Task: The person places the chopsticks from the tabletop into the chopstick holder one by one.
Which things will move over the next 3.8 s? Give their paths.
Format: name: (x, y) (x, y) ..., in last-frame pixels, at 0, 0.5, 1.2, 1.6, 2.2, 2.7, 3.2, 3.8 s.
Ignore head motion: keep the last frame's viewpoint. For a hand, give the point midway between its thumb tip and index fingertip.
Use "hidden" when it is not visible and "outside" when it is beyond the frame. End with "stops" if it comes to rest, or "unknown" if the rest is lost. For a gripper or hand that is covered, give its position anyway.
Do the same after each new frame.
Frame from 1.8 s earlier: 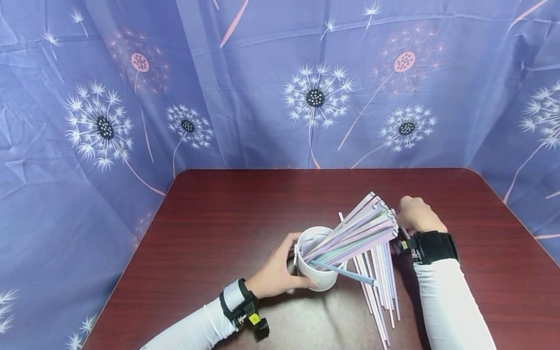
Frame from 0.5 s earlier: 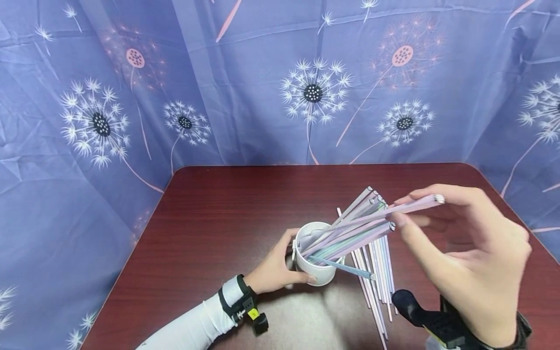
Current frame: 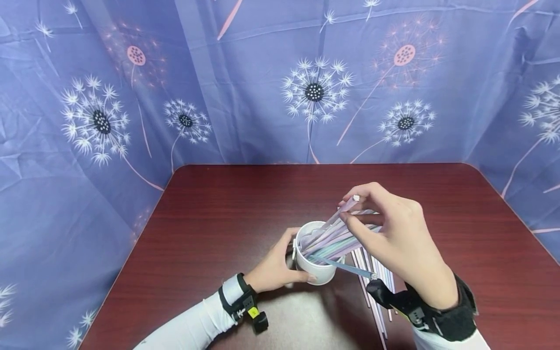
purple chopstick: hidden hidden hidden (405, 270) (407, 235) (428, 174) (380, 211) hidden
right hand: (350, 210) (380, 183) (388, 212) (390, 224) (395, 206) (453, 167) (432, 201) (369, 196)

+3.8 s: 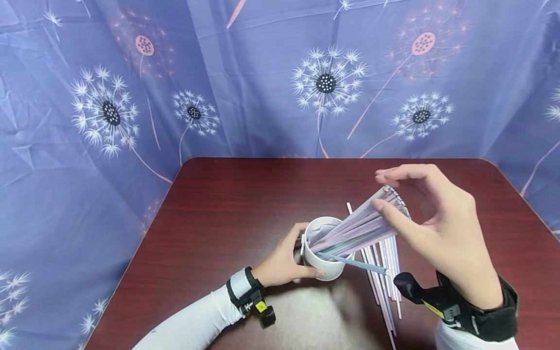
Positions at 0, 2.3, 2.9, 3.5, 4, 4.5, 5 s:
purple chopstick: hidden (418, 230) (436, 180) (445, 183) (362, 213) hidden hidden
right hand: (385, 192) (409, 211) (448, 158) (472, 181) (380, 202) (410, 178) (413, 167)

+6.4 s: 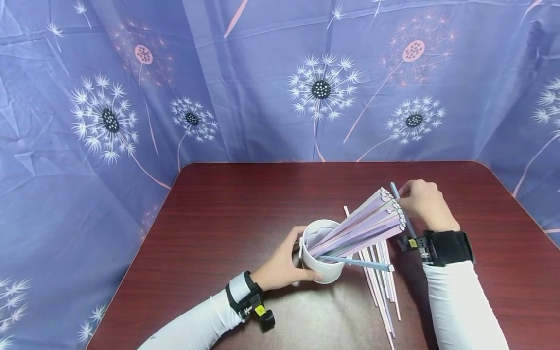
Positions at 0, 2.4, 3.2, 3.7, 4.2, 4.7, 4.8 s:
blue chopstick: hidden hidden (394, 201) (356, 246) hidden hidden hidden

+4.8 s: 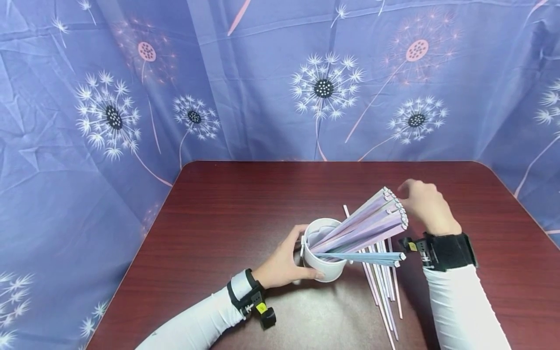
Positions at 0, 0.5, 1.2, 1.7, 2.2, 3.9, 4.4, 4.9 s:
pink chopstick: (395, 272) (397, 272) (412, 232) (419, 179) hidden hidden hidden hidden
cream chopstick: hidden hidden hidden hidden hidden hidden (409, 268) (407, 240)
right hand: (398, 195) (390, 209) (397, 199) (431, 162) unknown

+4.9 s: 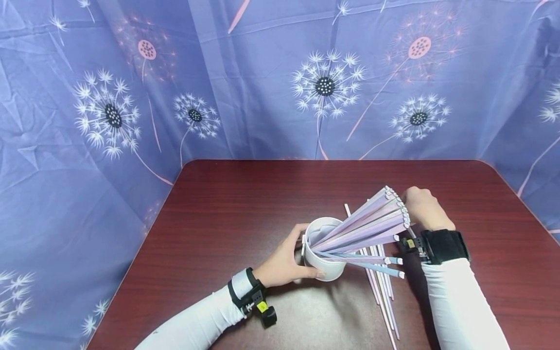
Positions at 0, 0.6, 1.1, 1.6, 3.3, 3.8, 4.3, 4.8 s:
cream chopstick: (409, 239) (406, 204) (424, 160) (422, 177) hidden hidden hidden hidden
purple chopstick: hidden hidden hidden hidden hidden hidden (402, 235) (402, 153)

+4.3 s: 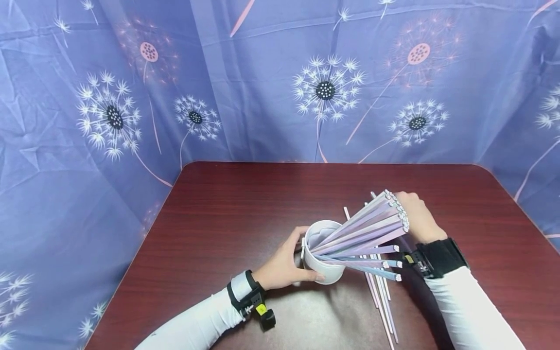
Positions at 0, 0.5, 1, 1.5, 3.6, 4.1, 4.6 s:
purple chopstick: (401, 238) (401, 158) (356, 190) (345, 217) hidden hidden hidden
right hand: (385, 206) (410, 156) (375, 172) (365, 168) (396, 217) (396, 200) unknown

